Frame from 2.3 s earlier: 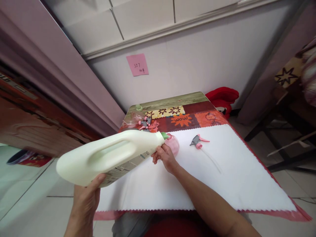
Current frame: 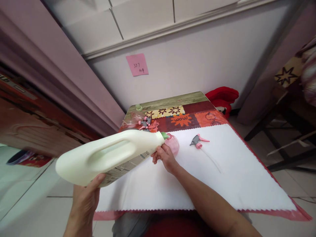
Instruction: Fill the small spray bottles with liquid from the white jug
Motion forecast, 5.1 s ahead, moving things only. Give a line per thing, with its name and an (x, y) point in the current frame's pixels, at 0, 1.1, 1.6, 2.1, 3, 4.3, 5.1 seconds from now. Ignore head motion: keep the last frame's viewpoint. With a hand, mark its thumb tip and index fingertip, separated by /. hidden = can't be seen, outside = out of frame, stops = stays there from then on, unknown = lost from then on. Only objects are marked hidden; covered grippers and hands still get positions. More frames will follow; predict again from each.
white jug with green spout: (110, 157) (110, 158) (110, 157) (110, 158) (110, 157) (110, 157) (124, 153)
left hand: (105, 169)/(96, 155) (104, 169)/(94, 155) (105, 170)/(95, 155) (105, 170)/(95, 155) (105, 171)/(95, 154) (105, 170)/(95, 156) (115, 171)/(112, 156)
right hand: (156, 146)/(154, 149) (157, 146)/(154, 149) (157, 146)/(154, 149) (157, 146)/(155, 150) (157, 146)/(154, 150) (156, 146)/(155, 149) (141, 152)/(145, 146)

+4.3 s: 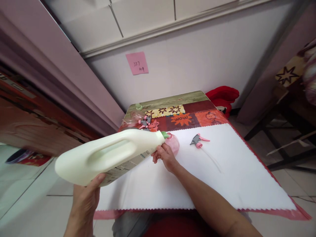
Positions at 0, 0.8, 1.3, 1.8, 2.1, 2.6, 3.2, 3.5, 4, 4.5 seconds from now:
white jug with green spout: (110, 157) (124, 153) (115, 156) (107, 157) stops
pink spray bottle: (173, 144) (173, 144) (173, 144) (173, 144) (173, 144) (173, 144) (169, 142) (168, 143) (167, 143) (163, 153)
grey and pink spray head with tube: (198, 140) (198, 140) (198, 140) (198, 140) (198, 140) (199, 141) (203, 130) (189, 87) (170, 109) (168, 123)
left hand: (105, 170)/(95, 155) (115, 170)/(112, 156) (105, 169)/(102, 160) (102, 170)/(104, 167) (97, 178)/(91, 180) (172, 153)/(159, 140) (176, 151)/(164, 140) (175, 150)/(163, 140) (175, 152)/(163, 140) (158, 158)/(161, 147)
right hand: (157, 145)/(155, 149) (142, 151)/(145, 146) (114, 167)/(119, 145) (119, 168)/(121, 148) (150, 178)/(150, 170) (196, 146)/(201, 147) (193, 126)/(194, 133) (178, 97)/(178, 96) (157, 119)/(161, 114) (158, 132)/(160, 128)

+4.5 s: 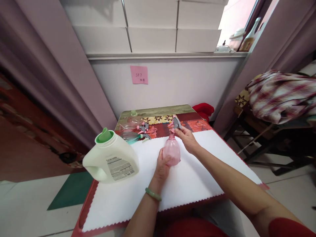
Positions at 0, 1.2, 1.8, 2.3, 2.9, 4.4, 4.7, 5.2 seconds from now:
pink spray bottle: (171, 151) (168, 154) (166, 155) (167, 155) (169, 153) stops
grey and pink spray head with tube: (175, 124) (172, 131) (171, 131) (173, 130) (177, 130) stops
left hand: (170, 155)/(168, 147) (155, 149)/(172, 150) (156, 149)/(173, 152) (157, 149)/(173, 150) (167, 153)/(168, 147) (162, 151)/(171, 149) (169, 154)/(167, 147) (172, 157)/(167, 146)
right hand: (175, 128)/(172, 127) (174, 136)/(170, 135) (174, 136)/(169, 135) (176, 136)/(171, 135) (176, 136)/(176, 136) (179, 135)/(175, 134) (178, 135)/(176, 136) (174, 135)/(179, 136)

